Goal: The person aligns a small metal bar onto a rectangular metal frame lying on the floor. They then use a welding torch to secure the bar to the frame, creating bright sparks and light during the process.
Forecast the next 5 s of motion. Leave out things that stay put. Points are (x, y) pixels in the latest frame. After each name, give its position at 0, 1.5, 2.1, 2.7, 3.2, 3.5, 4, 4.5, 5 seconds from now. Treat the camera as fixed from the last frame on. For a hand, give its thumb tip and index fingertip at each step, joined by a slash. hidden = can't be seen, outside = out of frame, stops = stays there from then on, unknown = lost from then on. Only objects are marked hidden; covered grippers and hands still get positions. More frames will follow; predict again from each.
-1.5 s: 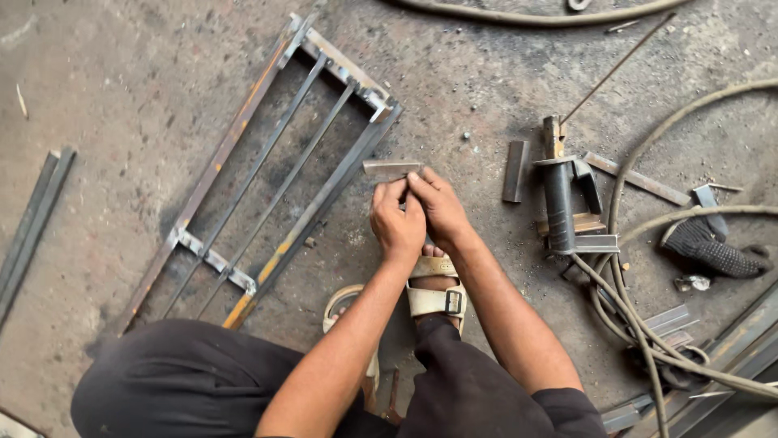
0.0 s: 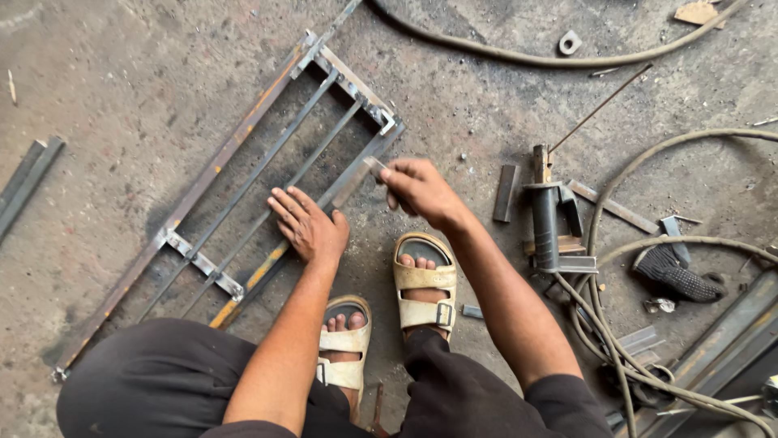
small L-shaped metal try square: (362, 172) (372, 140) (375, 145) (369, 140) (368, 142) (369, 145) (365, 141) (367, 141) (372, 144)
left hand: (335, 210)/(287, 184) (366, 169)/(358, 168) (365, 162)/(360, 159) stops
right hand: (386, 170)/(384, 182) (420, 211)/(412, 220) (398, 224)/(404, 226) stops

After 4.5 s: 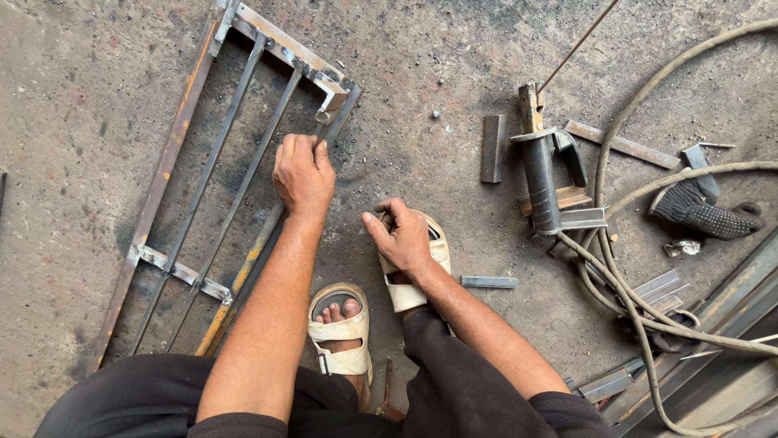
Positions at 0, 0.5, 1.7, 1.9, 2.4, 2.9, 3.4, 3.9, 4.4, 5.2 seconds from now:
welding electrode holder with rod and cable: (540, 169) (540, 169) (534, 260) (468, 281) (429, 254) (426, 249) (431, 246) (463, 258) (430, 248) (431, 245)
small L-shaped metal try square: (321, 122) (328, 124) (22, 164) (205, 148) stops
left hand: (323, 144)/(315, 144) (325, 144)/(318, 143) (57, 190)/(65, 198) (220, 169)/(218, 173) (224, 165)/(221, 175) stops
right hand: (365, 217)/(380, 212) (366, 217)/(381, 211) (516, 238)/(533, 174) (423, 288)/(450, 211) (389, 275)/(410, 215) (382, 270)/(408, 211) (389, 267)/(413, 212) (429, 251)/(451, 225) (387, 261)/(407, 213) (396, 258)/(409, 209)

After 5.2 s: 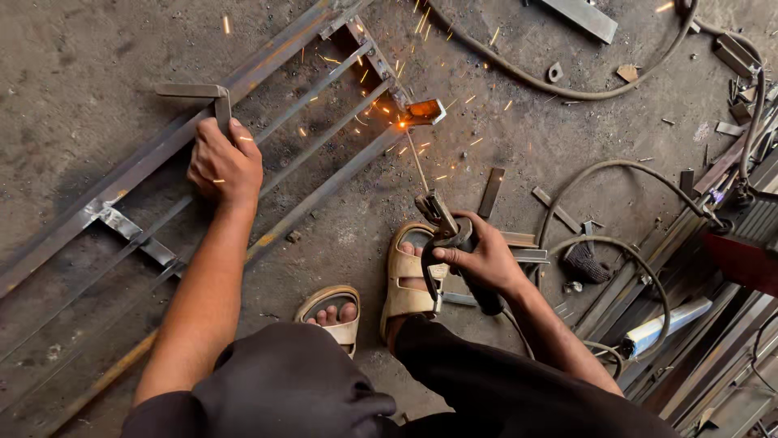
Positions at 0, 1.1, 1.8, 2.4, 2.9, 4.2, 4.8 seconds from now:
welding electrode holder with rod and cable: (462, 249) (462, 247) (460, 246) (458, 246) (482, 262) (462, 234) (460, 236)
small L-shaped metal try square: (216, 95) (218, 96) (217, 95) (217, 94) (214, 87) (520, 128) (527, 133)
left hand: (234, 117)/(218, 127) (237, 121)/(218, 129) (235, 119)/(217, 129) (236, 119)/(218, 129) (230, 114)/(213, 123) (503, 160)/(477, 175) (515, 164)/(485, 177)
right hand: (436, 255)/(445, 216) (435, 251)/(443, 216) (435, 256)/(446, 217) (431, 253)/(440, 218) (454, 260)/(470, 229) (498, 210)/(466, 214) (496, 213)/(465, 217)

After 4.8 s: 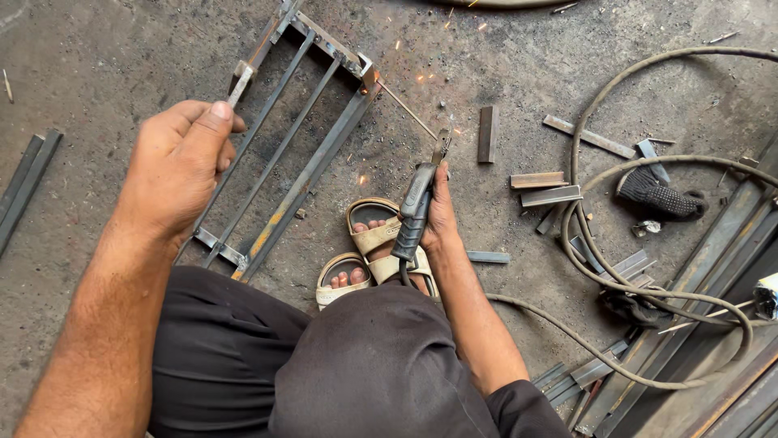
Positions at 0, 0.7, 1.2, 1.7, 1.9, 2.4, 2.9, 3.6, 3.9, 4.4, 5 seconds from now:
small L-shaped metal try square: (242, 77) (240, 73) (234, 73) stops
left hand: (225, 106)/(242, 128) (221, 104)/(239, 124) (215, 103)/(234, 125) (211, 106)/(230, 125) (208, 104)/(228, 127) (212, 106)/(232, 126) (206, 106)/(226, 125) (210, 106)/(231, 127) (201, 106)/(223, 126) stops

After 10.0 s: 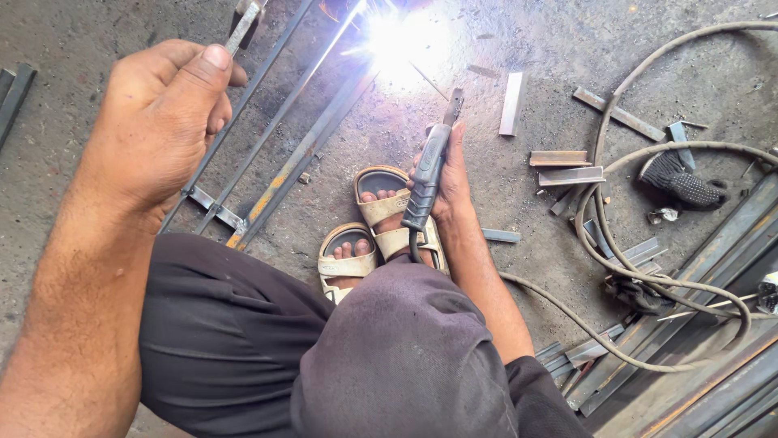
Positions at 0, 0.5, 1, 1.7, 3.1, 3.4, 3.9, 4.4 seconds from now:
small L-shaped metal try square: (248, 17) (250, 20) (248, 21) (242, 20) (238, 25) (246, 27) (248, 24) (225, 29)
left hand: (223, 55)/(241, 81) (224, 57)/(242, 82) (223, 55)/(240, 83) (212, 57)/(232, 83) (213, 62)/(234, 86) (222, 62)/(240, 87) (222, 59)/(242, 87) (207, 61)/(229, 87)

